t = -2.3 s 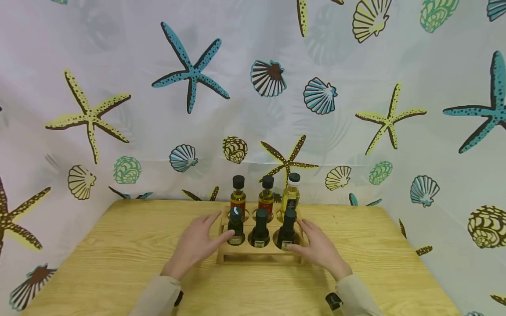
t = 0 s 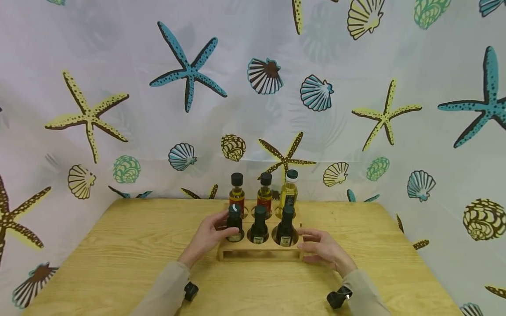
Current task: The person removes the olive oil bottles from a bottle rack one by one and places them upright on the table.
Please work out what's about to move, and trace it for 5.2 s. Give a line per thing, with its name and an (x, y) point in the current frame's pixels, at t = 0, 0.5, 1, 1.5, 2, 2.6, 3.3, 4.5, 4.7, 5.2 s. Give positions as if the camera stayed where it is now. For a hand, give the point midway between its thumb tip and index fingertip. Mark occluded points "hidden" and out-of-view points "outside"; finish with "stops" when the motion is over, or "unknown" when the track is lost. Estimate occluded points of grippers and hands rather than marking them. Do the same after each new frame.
green square olive oil bottle: (234, 224) (234, 221) (231, 216) (223, 211) (213, 208) (208, 210) (203, 209) (201, 205) stops
left hand: (226, 211) (226, 207) (222, 201) (213, 197) (205, 194) (199, 195) (194, 194) (190, 192) stops

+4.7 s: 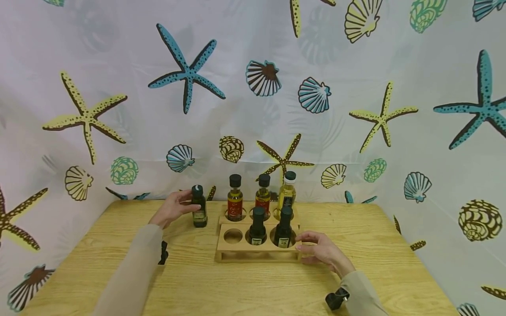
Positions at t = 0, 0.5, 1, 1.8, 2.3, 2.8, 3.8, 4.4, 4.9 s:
left hand: (189, 193) (189, 190) (187, 199) (211, 211) (219, 213) (229, 211) (245, 213) stops

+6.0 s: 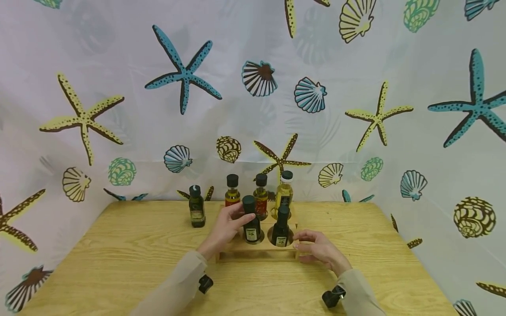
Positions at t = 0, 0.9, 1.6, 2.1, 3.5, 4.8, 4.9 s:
dark round olive oil bottle: (251, 219) (228, 219) (213, 218) (199, 219) (175, 213) (174, 208) (174, 208)
left hand: (242, 204) (222, 201) (207, 203) (194, 204) (173, 196) (168, 191) (168, 191)

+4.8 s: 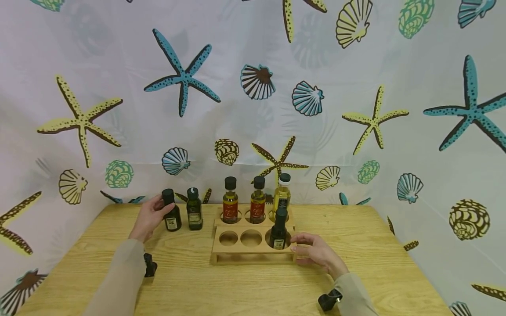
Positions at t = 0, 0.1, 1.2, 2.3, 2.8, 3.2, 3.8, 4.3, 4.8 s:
left hand: (166, 193) (166, 193) (165, 193) (200, 205) (217, 209) (227, 213) (241, 214) (249, 213) (257, 213)

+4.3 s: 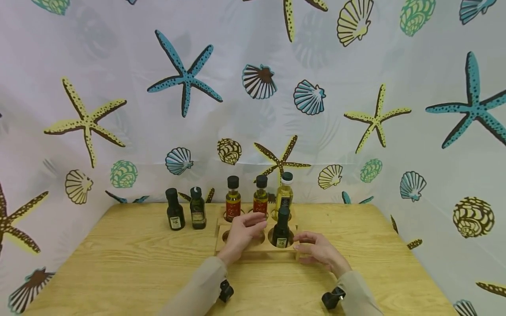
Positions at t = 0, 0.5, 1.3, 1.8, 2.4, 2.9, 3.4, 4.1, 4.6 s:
dark round olive oil bottle: (281, 227) (281, 227) (281, 228) (282, 228) (283, 227) (281, 223) (274, 219) (257, 224) (239, 220)
left hand: (252, 212) (260, 212) (268, 212) (270, 211) (270, 209) (268, 204) (263, 202) (247, 205) (230, 201)

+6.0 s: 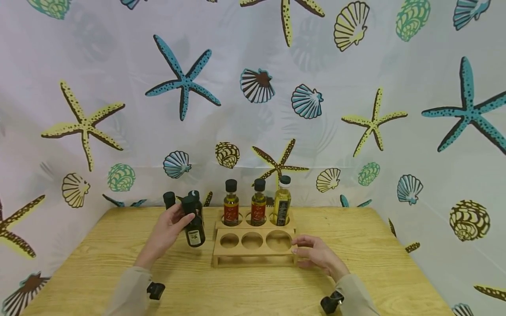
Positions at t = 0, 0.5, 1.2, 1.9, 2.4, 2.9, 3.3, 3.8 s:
dark round olive oil bottle: (193, 222) (181, 225) (160, 225) (151, 220) (149, 217) stops
left hand: (188, 203) (176, 205) (157, 205) (147, 200) (146, 198) stops

